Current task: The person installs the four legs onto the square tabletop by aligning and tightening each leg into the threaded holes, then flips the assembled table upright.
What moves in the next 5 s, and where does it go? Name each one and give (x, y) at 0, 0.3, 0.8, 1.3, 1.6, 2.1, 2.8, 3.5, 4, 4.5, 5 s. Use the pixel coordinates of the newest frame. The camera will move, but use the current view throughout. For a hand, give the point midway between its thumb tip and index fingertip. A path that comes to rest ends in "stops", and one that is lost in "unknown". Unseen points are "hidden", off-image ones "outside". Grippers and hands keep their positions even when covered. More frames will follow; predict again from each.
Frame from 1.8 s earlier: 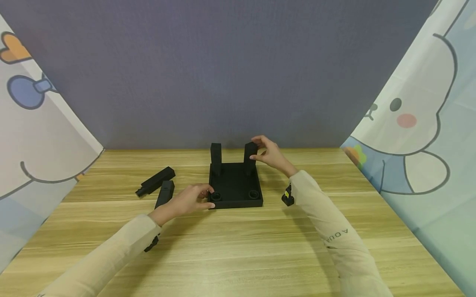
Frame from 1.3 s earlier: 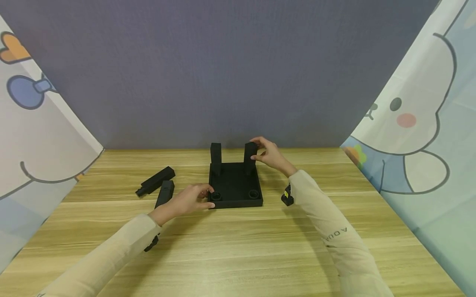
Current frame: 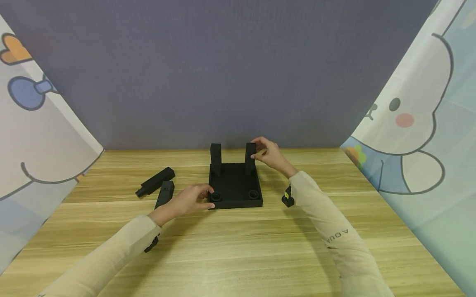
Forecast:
left hand: (212, 203) (212, 203) (212, 203) (212, 203) (212, 203) (212, 203) (208, 199) (187, 189) (174, 186) (168, 187) (165, 188)

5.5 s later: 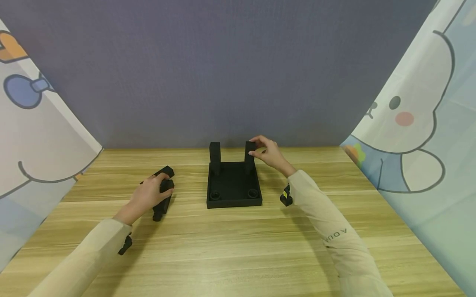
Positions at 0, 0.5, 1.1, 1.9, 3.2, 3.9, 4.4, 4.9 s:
black square table leg: (162, 201) (163, 201) (163, 200) (163, 192) (182, 174) (203, 172) (219, 175) (240, 177)
left hand: (165, 186) (167, 185) (167, 184) (163, 177) (178, 164) (200, 162) (218, 164) (237, 166)

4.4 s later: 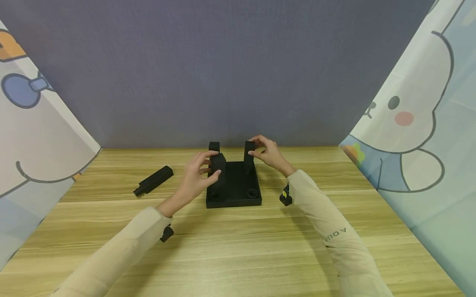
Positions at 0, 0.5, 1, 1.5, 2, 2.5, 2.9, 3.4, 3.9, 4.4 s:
black square table leg: (218, 172) (237, 174) (251, 176) (255, 178) stops
left hand: (217, 163) (237, 165) (250, 167) (255, 171) (255, 174) (257, 173) stops

